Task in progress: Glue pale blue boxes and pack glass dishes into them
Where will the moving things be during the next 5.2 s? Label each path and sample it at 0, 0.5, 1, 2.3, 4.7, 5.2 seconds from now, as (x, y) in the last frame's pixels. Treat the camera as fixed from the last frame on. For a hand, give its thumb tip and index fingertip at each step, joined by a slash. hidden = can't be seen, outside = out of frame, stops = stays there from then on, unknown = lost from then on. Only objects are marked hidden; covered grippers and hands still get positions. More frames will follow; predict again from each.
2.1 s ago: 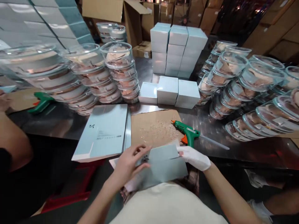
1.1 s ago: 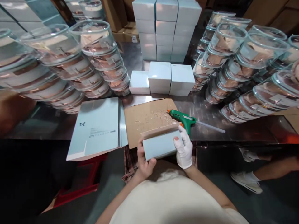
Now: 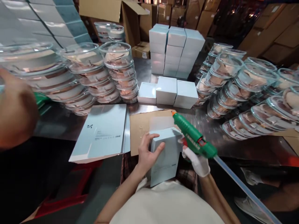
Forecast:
pale blue box: (164, 156) (164, 157) (162, 158) (159, 144) (168, 138) (160, 133)
green hot glue gun: (194, 136) (184, 142) (185, 134) (184, 124) stops
set of lidded glass dishes: (227, 66) (227, 66) (227, 66) (227, 66) hidden (160, 136)
left hand: (161, 142)/(158, 137) (161, 146)/(158, 141) (155, 149)/(151, 143) (153, 152)/(147, 135) (174, 151)/(163, 128) (153, 154)/(141, 137)
right hand: (181, 145)/(180, 143) (177, 149)/(181, 150) (188, 131)/(187, 137) (183, 140)/(180, 138) unknown

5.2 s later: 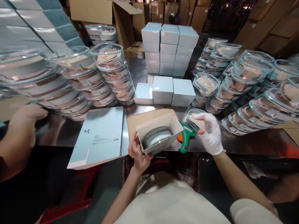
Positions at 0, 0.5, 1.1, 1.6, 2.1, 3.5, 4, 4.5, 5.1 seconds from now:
pale blue box: (158, 134) (154, 137) (152, 142) (162, 151) (155, 154) (143, 137) (138, 88) (142, 85) (142, 85)
pale blue box: (99, 136) (99, 136) (99, 136) (99, 136) (99, 136) (99, 136) (99, 136) (100, 133) (128, 150)
green hot glue gun: (187, 134) (187, 134) (187, 129) (177, 154) (190, 134) (183, 130) stops
brown cardboard mat: (143, 121) (143, 121) (143, 121) (143, 121) (143, 121) (143, 121) (143, 121) (144, 129) (147, 125)
left hand: (152, 155)/(138, 140) (148, 155)/(143, 146) (148, 152)/(141, 147) (158, 148)/(153, 143) (150, 151)/(144, 146) (110, 134)/(117, 126) (90, 151)/(79, 143) (99, 133)/(82, 133) (106, 168)/(108, 164)
right hand: (197, 131)/(192, 117) (178, 128)/(179, 122) (186, 139)/(188, 141) (169, 159)/(174, 160) (180, 142)/(181, 143) (155, 151)/(151, 150) (142, 91)/(140, 82) (148, 130)/(145, 124) (156, 137)/(153, 129)

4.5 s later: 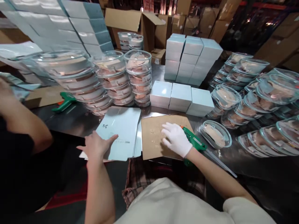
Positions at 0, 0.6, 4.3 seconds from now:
pale blue box: (117, 132) (149, 156) (172, 169)
brown cardboard mat: (164, 137) (174, 135) (174, 135)
left hand: (117, 132)/(102, 130) (127, 170)/(129, 167) (167, 163)/(163, 156)
right hand: (163, 137)/(160, 130) (176, 148)/(176, 139) unknown

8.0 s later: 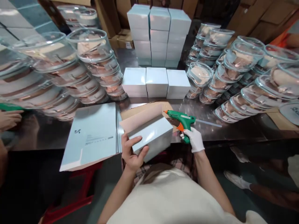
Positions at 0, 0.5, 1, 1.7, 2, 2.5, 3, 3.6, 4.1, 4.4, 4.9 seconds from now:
pale blue box: (149, 136) (161, 145) (159, 145) (164, 150) (160, 151) (157, 136) (181, 71) stops
green hot glue gun: (182, 121) (180, 141) (188, 127) (180, 121) stops
set of lidded glass dishes: (200, 74) (200, 74) (200, 74) (200, 74) (200, 74) (200, 74) (200, 74) (205, 70) (209, 90) (212, 94) (212, 92)
set of lidded glass dishes: (194, 91) (194, 91) (194, 91) (194, 91) (194, 91) (194, 91) (194, 91) (198, 89) (199, 106) (202, 109) (200, 105)
left hand: (147, 143)/(141, 137) (158, 139)/(154, 134) (154, 141)/(150, 136) (151, 141)/(141, 131) (151, 142)/(148, 137) (136, 130)/(128, 122) (111, 138)/(85, 131) (96, 145)/(69, 143) (121, 130)/(102, 121) (119, 116)/(101, 107) (77, 132)/(54, 130)
right hand: (182, 127)/(184, 129) (174, 147)/(175, 145) (179, 136)/(181, 136) (178, 128)/(167, 125) (171, 142)/(163, 137) (174, 140)/(175, 122) (191, 66)/(192, 70) (202, 66)/(203, 62) (202, 87)/(207, 86) (212, 92)/(213, 92) (212, 100)/(210, 85)

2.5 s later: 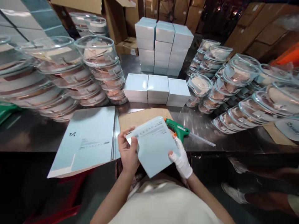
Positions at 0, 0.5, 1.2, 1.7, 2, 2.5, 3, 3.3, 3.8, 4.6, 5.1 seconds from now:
pale blue box: (154, 146) (181, 82) stops
pale blue box: (86, 140) (86, 140) (86, 140) (86, 140) (86, 143) (88, 140) (140, 173) (143, 174) (156, 153) (151, 163) (160, 158)
green hot glue gun: (178, 129) (178, 129) (178, 129) (178, 129) (178, 129) (178, 129) (178, 129) (178, 129) (178, 129) (185, 128) (180, 153)
set of lidded glass dishes: (199, 85) (199, 85) (204, 84) (207, 103) (211, 106) stops
set of lidded glass dishes: (194, 100) (194, 100) (197, 100) (198, 116) (201, 120) (198, 117) stops
left hand: (133, 139)/(126, 130) (107, 147)/(80, 138) (90, 153)/(61, 149) (118, 138)/(100, 127) (118, 123)/(100, 113) (72, 139)/(47, 135) (132, 170)/(134, 157) (134, 180)/(136, 164) (151, 175)/(147, 163) (146, 157)/(142, 152) (159, 153)/(154, 147)
right hand: (172, 151)/(173, 132) (191, 79)/(191, 82) (201, 79)/(202, 75) (201, 99)/(205, 98) (210, 105)/(211, 104) (211, 113)/(209, 100) (157, 166)/(155, 169) (173, 168)/(166, 163) unknown

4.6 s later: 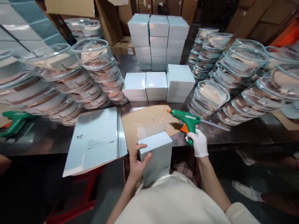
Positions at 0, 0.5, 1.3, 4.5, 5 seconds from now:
pale blue box: (156, 157) (163, 152) (159, 154) (141, 138) (163, 136)
green hot glue gun: (187, 121) (183, 145) (184, 125) stops
set of lidded glass dishes: (211, 95) (211, 95) (211, 95) (208, 103) (186, 118)
left hand: (149, 151)/(146, 147) (162, 147)/(156, 142) (151, 150)/(146, 144) (146, 152)/(128, 146) (174, 152)/(155, 126)
right hand: (187, 130)/(189, 132) (174, 155)/(176, 152) (183, 125)/(183, 133) (211, 116)/(200, 105) unknown

